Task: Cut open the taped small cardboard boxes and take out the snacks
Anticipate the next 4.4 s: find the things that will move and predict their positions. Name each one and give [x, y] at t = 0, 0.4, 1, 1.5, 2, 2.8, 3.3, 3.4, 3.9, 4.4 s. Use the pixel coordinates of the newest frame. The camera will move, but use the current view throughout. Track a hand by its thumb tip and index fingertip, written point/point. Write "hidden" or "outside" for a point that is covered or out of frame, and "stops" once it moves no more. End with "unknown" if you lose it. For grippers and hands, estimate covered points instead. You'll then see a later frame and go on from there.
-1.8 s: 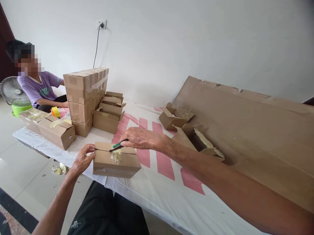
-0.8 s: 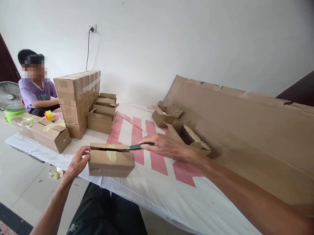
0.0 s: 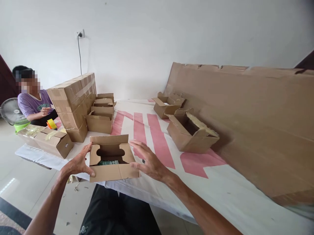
green utility knife: [150, 164] [162, 178] [162, 178] [162, 178] [162, 178] [162, 178] [162, 178] [162, 178] hidden hidden
left hand: [97, 175]/[93, 141] [96, 175]/[96, 143] [96, 178]/[97, 145] [101, 185]/[97, 145] [106, 173]/[98, 148] [86, 155]/[87, 144] [101, 173]/[91, 149] [101, 176]/[93, 152] [102, 170]/[97, 156] [104, 172]/[93, 153]
right hand: [130, 162]/[128, 143] [122, 167]/[120, 140] [127, 170]/[119, 143] [127, 168]/[120, 146] [126, 169]/[120, 149] [135, 149]/[129, 139] [140, 158]/[134, 153] [141, 158]/[135, 153] [113, 166]/[113, 163] [108, 166]/[107, 161]

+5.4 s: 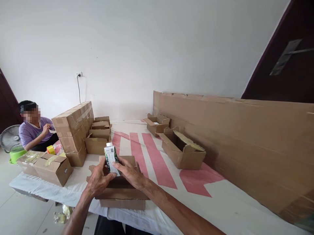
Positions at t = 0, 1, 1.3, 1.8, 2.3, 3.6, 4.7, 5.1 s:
small taped cardboard box: [120, 186] [120, 186] [120, 186] [120, 186] [120, 186] [122, 182] [133, 183] [134, 180]
green and white drink carton: [112, 160] [110, 154] [110, 154] [109, 154] [110, 152] [101, 144] [106, 149] [107, 142]
left hand: [116, 172]/[114, 160] [113, 167]/[111, 154] [113, 166]/[111, 153] [112, 165]/[111, 153] [113, 164]/[112, 152] [99, 152]/[99, 144] [103, 152]/[103, 149] [107, 146]/[106, 143]
right hand: [112, 162]/[106, 159] [111, 160]/[106, 150] [111, 160]/[106, 151] [111, 160]/[106, 151] [111, 159]/[106, 149] [133, 159]/[133, 155] [150, 162]/[143, 169] [151, 162]/[143, 170]

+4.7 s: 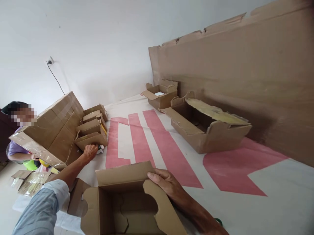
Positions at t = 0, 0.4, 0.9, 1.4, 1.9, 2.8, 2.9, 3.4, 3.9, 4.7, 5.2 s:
green utility knife: [217, 222] [217, 222] [217, 222] [217, 222] [217, 222] [217, 222] [217, 222] [164, 207] [176, 211] [160, 203] [122, 204]
small taped cardboard box: [129, 206] [129, 202] [131, 198] [92, 150] [91, 139] [95, 125] [94, 125] [94, 133] stops
green and white drink carton: [99, 149] [99, 140] [92, 147] hidden hidden hidden hidden hidden hidden hidden hidden
small taped cardboard box: [74, 196] [74, 196] [74, 196] [74, 196] [74, 196] [74, 196] [74, 196] [74, 196] [72, 191] [108, 196] [109, 199]
left hand: [98, 153]/[96, 149] [100, 145]/[99, 141] outside/[123, 203] [87, 158]/[90, 159] [84, 144]/[86, 145] [90, 130]/[91, 128] [90, 132]/[91, 127] [76, 164]/[77, 150] [63, 209]/[74, 176] [72, 202]/[77, 194] [71, 210]/[76, 199]
right hand: [146, 173]/[141, 179] [148, 172]/[141, 180] [146, 166]/[150, 178] [135, 169]/[132, 165] [133, 185]/[128, 181] [136, 189]/[129, 182] [136, 187]/[129, 181] [150, 192]/[146, 184] [178, 213]/[176, 202] [163, 207]/[163, 197] [129, 205]/[129, 195]

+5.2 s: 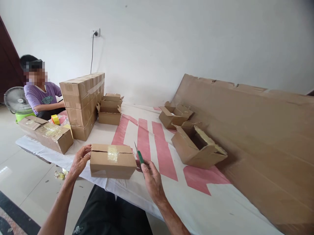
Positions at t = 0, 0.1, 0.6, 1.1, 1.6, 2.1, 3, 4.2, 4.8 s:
green utility knife: [141, 159] [142, 160] [137, 164] [119, 158] [114, 153] [110, 155] [155, 152] [164, 183] [164, 183]
small taped cardboard box: [112, 161] [113, 161] [110, 166] [109, 168] [109, 168] [109, 168] [112, 167] [115, 167] [122, 169]
left hand: [93, 152]/[93, 149] [94, 154]/[93, 151] [91, 158]/[91, 157] [89, 164]/[94, 157] [90, 162]/[95, 156] [90, 163]/[94, 156] [92, 162]/[96, 156] [97, 178]/[97, 144] [105, 177]/[103, 145]
right hand: [142, 162]/[138, 160] [142, 163]/[138, 161] [139, 168]/[136, 164] [122, 156]/[120, 161] [115, 151]/[119, 160] [114, 152]/[124, 158] [157, 156]/[153, 156] [125, 176]/[124, 144] [131, 177]/[132, 149]

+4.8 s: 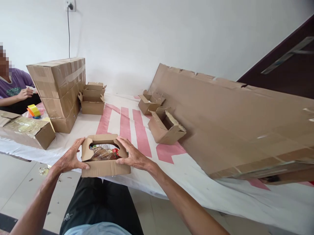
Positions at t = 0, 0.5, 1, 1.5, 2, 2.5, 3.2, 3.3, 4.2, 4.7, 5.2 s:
red and clear rice cracker bag: [104, 152] [104, 152] [103, 153] [102, 148] [109, 143] [115, 132] [105, 121] [107, 119] [118, 118] [109, 108] [103, 113]
left hand: [89, 167]/[86, 137] [92, 166]/[88, 137] [90, 173]/[87, 137] [89, 168]/[86, 135] [89, 170]/[88, 137] [86, 139]/[83, 121] [87, 123]/[86, 130] [88, 124]/[88, 130] [111, 99]/[99, 100] [97, 113]/[94, 105] [93, 122]/[89, 114]
right hand: [114, 162]/[114, 137] [130, 146]/[128, 137] [117, 150]/[117, 152] [112, 136]/[109, 140] [112, 124]/[110, 130] [109, 107]/[111, 108] [112, 106]/[116, 107] [113, 105]/[119, 104] [112, 116]/[111, 110] [113, 109]/[111, 112] [109, 114]/[109, 117]

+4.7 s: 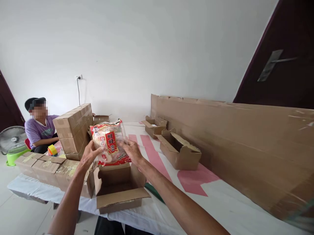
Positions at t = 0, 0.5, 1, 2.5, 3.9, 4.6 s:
red and clear rice cracker bag: [109, 143] [108, 146] [109, 149] [109, 138] [107, 142] [104, 139]
left hand: [104, 146]/[102, 140] [103, 154]/[99, 147] [104, 157]/[101, 151] [104, 150]/[99, 142] [100, 138]/[100, 138] [98, 136]/[98, 133]
right hand: [117, 142]/[117, 144] [116, 146]/[117, 148] [118, 152]/[118, 152] [120, 142]/[119, 141] [121, 135]/[117, 132] [157, 194]/[154, 186]

